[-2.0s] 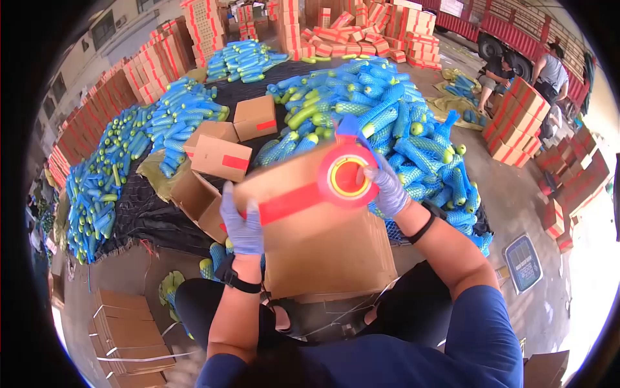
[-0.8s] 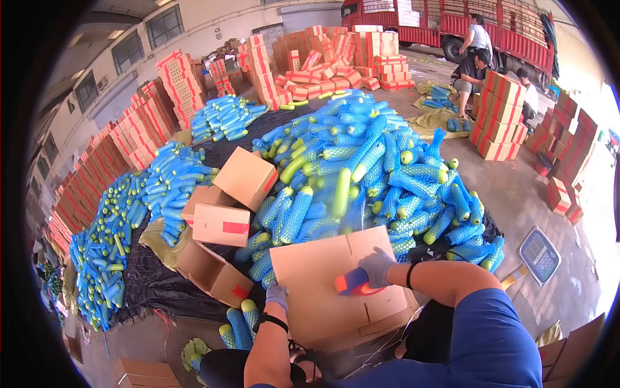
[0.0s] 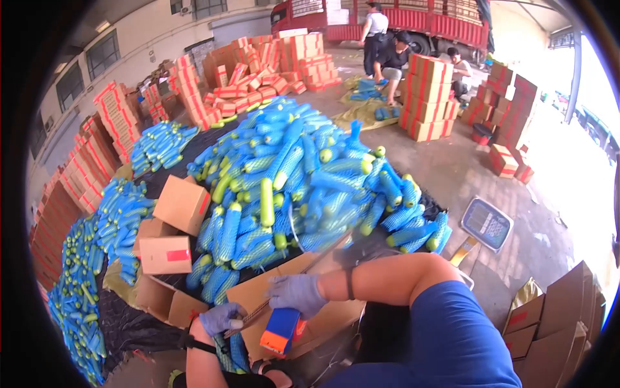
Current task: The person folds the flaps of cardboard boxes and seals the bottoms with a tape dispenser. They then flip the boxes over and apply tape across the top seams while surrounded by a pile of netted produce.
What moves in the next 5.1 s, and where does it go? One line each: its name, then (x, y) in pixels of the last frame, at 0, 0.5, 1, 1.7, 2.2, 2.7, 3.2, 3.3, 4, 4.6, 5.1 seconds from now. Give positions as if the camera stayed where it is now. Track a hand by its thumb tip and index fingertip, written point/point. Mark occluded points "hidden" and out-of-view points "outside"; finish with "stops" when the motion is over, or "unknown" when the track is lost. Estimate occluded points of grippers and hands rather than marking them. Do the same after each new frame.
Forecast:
blue and orange tape dispenser with red tape: (283, 330) (291, 329) (302, 327) (270, 284) (283, 295) (290, 311) (268, 284) (273, 278) (285, 262) (285, 267) (288, 271)
brown cardboard box: (281, 306) (284, 306) (272, 291) (289, 299) (272, 295) (272, 313) (278, 302) (271, 303) (274, 303) (274, 300) (275, 306)
left hand: (243, 326)/(244, 315) (237, 314)/(231, 306) (210, 299)/(209, 295) (258, 308)/(250, 311) (256, 283)/(253, 283) (253, 293)/(259, 285) (269, 311)/(267, 295) (255, 311)/(249, 294) (251, 310)/(231, 293) (251, 300)/(231, 286) (259, 312)/(236, 287)
right hand: (302, 317)/(278, 306) (305, 316)/(287, 306) (325, 316)/(301, 302) (281, 284)/(270, 286) (303, 292)/(283, 271) (312, 304)/(288, 288) (286, 294)/(264, 263) (289, 288)/(266, 261) (286, 255)/(283, 242) (283, 258)/(279, 245) (285, 263)/(280, 251)

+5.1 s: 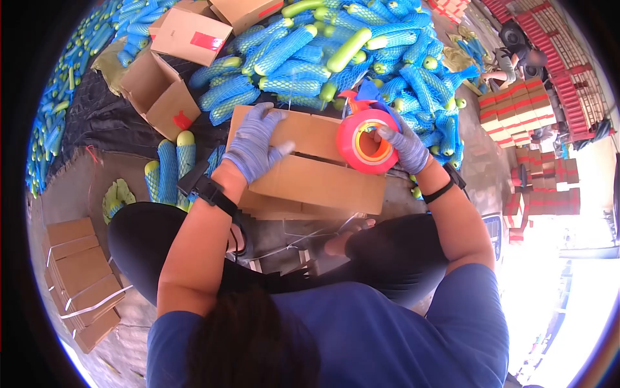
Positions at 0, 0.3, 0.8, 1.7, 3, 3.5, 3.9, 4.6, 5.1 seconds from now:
blue and orange tape dispenser with red tape: (369, 136) (372, 139) (368, 140) (336, 152) (322, 151) (323, 152) (322, 157) (432, 189) (389, 187)
brown cardboard box: (315, 160) (313, 165) (313, 163) (310, 167) (310, 167) (319, 165) (322, 179) (329, 168) (321, 168)
left hand: (288, 155)/(281, 109) (281, 198)/(288, 132) (294, 151)/(298, 128) (273, 122)/(296, 150) (212, 141)/(219, 142) (263, 154)/(257, 153) (254, 127)/(267, 100) (322, 183)/(325, 143) (363, 201)/(377, 167)
right hand: (383, 126)/(371, 108) (384, 130)/(372, 106) (386, 129)/(361, 112) (354, 186)/(349, 140) (348, 174)/(332, 149) (346, 180)/(328, 153) (345, 184)/(328, 153) (449, 204)/(433, 188) (373, 193)/(362, 180)

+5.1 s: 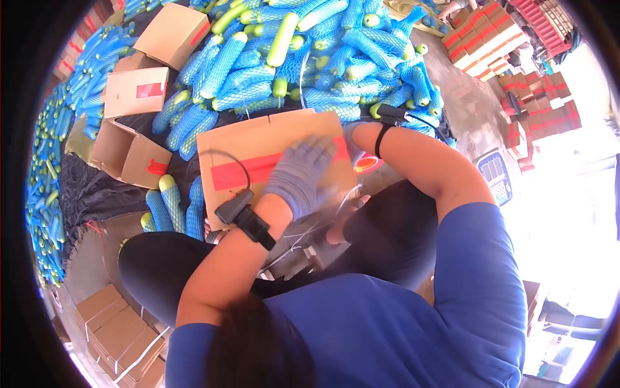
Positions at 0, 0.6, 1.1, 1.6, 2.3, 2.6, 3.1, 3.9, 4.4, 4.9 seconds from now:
blue and orange tape dispenser with red tape: (364, 160) (305, 121) (274, 40) (305, 149) (275, 170) (286, 192) (283, 209) (330, 228) (292, 135) (325, 136)
brown cardboard box: (281, 167) (277, 157) (202, 22) stops
brown cardboard box: hidden hidden (255, 169) (266, 167) (270, 164) (292, 162) (318, 159) (292, 159) (296, 169) (279, 163)
left hand: (329, 185)/(331, 146) (212, 157)/(184, 147) (180, 147)/(180, 147) (209, 185)/(198, 189) (210, 165)/(208, 149) (180, 154)/(195, 150) (212, 182)/(218, 173) (226, 169)/(207, 146) (257, 196)/(245, 189) (248, 143)/(246, 136)
right hand: (348, 171)/(335, 162) (327, 100)/(302, 97) (293, 23)/(291, 21) (309, 151)/(311, 148) (317, 169)/(297, 135) (318, 185)/(299, 159) (319, 197)/(298, 176) (366, 220)/(339, 199) (313, 135)/(289, 133) (342, 159)/(325, 124)

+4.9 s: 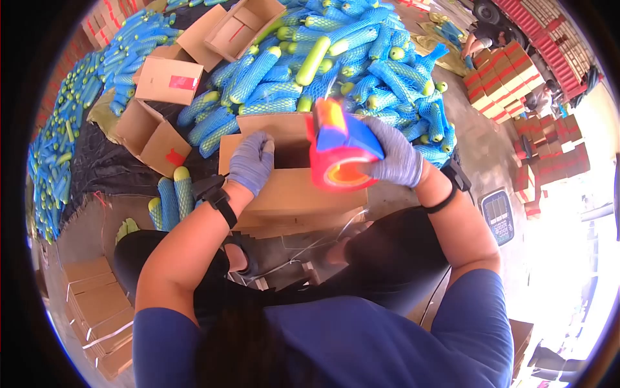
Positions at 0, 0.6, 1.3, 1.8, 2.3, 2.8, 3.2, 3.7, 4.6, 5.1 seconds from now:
blue and orange tape dispenser with red tape: (341, 147) (331, 180) (307, 163) (301, 164) (288, 165) (284, 167) (392, 166) (373, 179) (332, 140) (331, 74)
brown cardboard box: (295, 170) (291, 182) (281, 188) (281, 188) (299, 178) (276, 183) (299, 179) (304, 172) (286, 176) (218, 100)
left hand: (270, 148)/(268, 141) (273, 166)/(285, 163) (255, 144)/(281, 154) (213, 160)/(221, 160) (243, 184)/(242, 183) (239, 166)/(234, 133) (290, 186)/(281, 154) (299, 193)/(296, 155) (243, 175)/(253, 174) (174, 123)/(179, 105)
right hand: (352, 169)/(342, 138) (354, 199)/(345, 162) (327, 193)/(312, 147) (329, 193)/(306, 159) (313, 178)/(291, 160) (310, 180)/(286, 161) (419, 184)/(395, 165) (363, 182)/(361, 172) (347, 140)/(333, 131) (348, 69)/(331, 37)

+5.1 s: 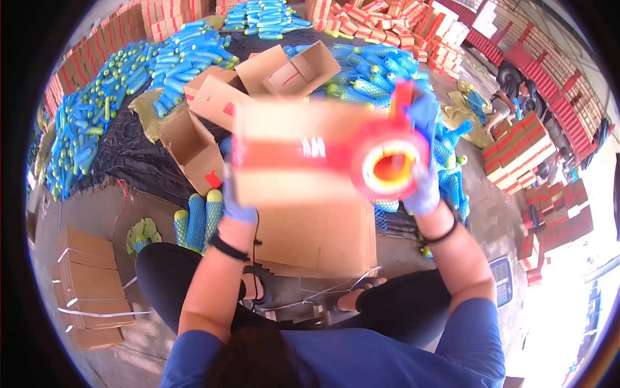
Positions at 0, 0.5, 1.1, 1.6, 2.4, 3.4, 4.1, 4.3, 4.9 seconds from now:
blue and orange tape dispenser with red tape: (392, 155) (376, 159) (386, 174) (345, 223) (340, 249) (363, 189) (408, 179) (377, 200) (378, 225)
brown cardboard box: (305, 152) (291, 71) stops
brown cardboard box: (312, 238) (312, 238) (342, 194) (356, 202) (375, 218) (382, 221) (366, 212) (361, 215) (348, 226)
left hand: (243, 152)/(249, 138) (249, 201)/(246, 196) (263, 215)/(264, 209) (259, 182)/(273, 174) (270, 189)/(270, 179) (317, 265)/(311, 208) (341, 221)/(328, 217) (338, 208)/(336, 183) (312, 220)/(325, 201)
right hand: (408, 156)/(395, 123) (400, 155)/(379, 145) (400, 175)/(392, 175) (362, 235)/(354, 207) (358, 263)/(359, 237) (382, 181)/(364, 178) (420, 180)/(411, 167) (390, 213)/(394, 197) (394, 235)/(397, 213)

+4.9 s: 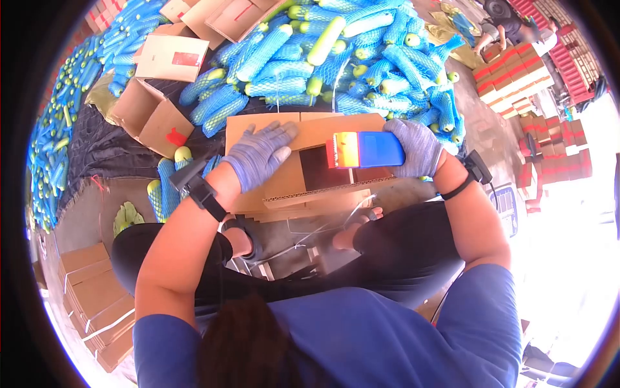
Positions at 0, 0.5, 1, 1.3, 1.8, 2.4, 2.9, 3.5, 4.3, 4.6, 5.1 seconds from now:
blue and orange tape dispenser with red tape: (364, 150) (345, 190) (345, 141) (374, 100) (354, 133) (339, 150) (329, 149) (310, 156) (348, 158) (449, 164) (475, 148)
brown cardboard box: (315, 160) (315, 161) (313, 160) (321, 159) (313, 161) (310, 173) (310, 173) (324, 164) (344, 176) (353, 167) (357, 160)
left hand: (282, 155)/(294, 130) (285, 152)/(296, 133) (285, 171)/(291, 148) (287, 168)/(290, 147) (282, 165)/(287, 149) (296, 140)/(309, 147) (199, 158)/(206, 162) (273, 175)/(270, 176) (313, 177)/(288, 134) (311, 179)/(299, 139) (308, 180)/(297, 139)
right hand: (386, 162)/(386, 134) (376, 211)/(361, 166) (363, 158)/(361, 122) (392, 101)/(380, 94) (374, 157)/(365, 106) (359, 175)/(338, 138) (353, 170)/(336, 143) (340, 172)/(315, 153) (380, 174)/(352, 152) (471, 175)/(450, 158) (497, 159)/(476, 145)

